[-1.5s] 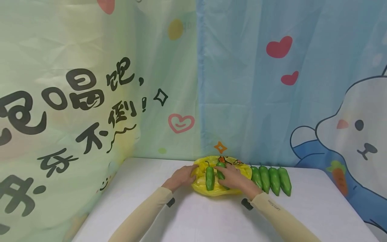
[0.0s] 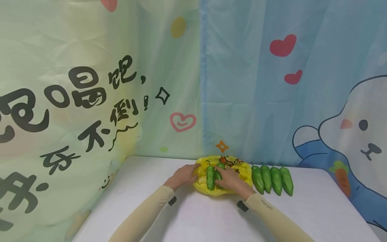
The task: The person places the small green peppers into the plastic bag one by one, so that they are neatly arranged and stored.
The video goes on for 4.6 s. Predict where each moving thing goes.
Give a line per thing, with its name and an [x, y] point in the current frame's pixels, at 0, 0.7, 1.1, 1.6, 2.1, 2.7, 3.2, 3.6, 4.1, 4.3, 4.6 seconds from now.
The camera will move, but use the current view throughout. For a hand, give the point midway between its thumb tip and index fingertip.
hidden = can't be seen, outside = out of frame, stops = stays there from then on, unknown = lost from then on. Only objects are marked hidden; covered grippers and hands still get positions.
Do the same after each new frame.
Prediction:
right hand: [218, 172] [219, 172] [220, 171] [221, 170] [225, 170] [233, 168] [242, 167] [249, 167] [256, 168] [260, 169] [266, 169]

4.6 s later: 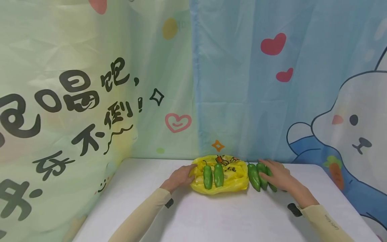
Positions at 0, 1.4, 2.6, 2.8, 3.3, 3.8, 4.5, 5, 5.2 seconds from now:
right hand: [262, 166] [280, 171] unknown

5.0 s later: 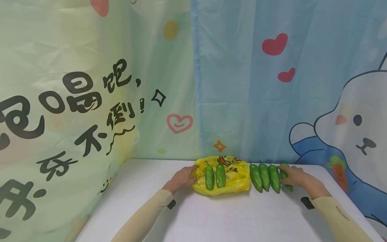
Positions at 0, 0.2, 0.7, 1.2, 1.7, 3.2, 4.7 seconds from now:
small green pepper: [285, 177] [284, 176] [281, 174] [274, 173] [271, 172] [252, 169] [234, 170]

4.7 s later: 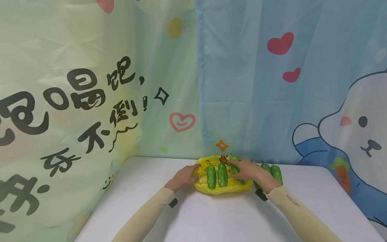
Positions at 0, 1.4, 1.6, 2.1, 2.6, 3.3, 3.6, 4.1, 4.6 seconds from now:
right hand: [233, 168] [229, 171] [229, 170] [230, 169] [230, 169] [236, 168] [238, 168] [243, 168] [249, 168]

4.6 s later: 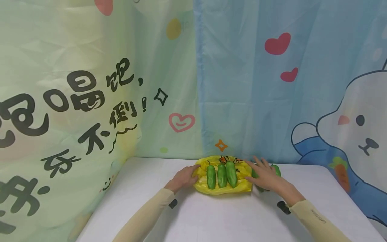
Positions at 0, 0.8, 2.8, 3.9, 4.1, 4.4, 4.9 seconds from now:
right hand: [248, 168] [260, 171] [274, 175] [274, 173] [275, 173] stops

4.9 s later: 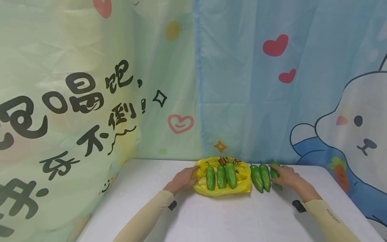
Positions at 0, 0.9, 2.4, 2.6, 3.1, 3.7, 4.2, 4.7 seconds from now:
small green pepper: [276, 176] [271, 174] [252, 172] [248, 171] [239, 170] [228, 171] [224, 171] [224, 171]
right hand: [273, 171] [269, 170] [248, 167] [244, 167] [236, 167] [226, 168] [222, 170] [223, 170]

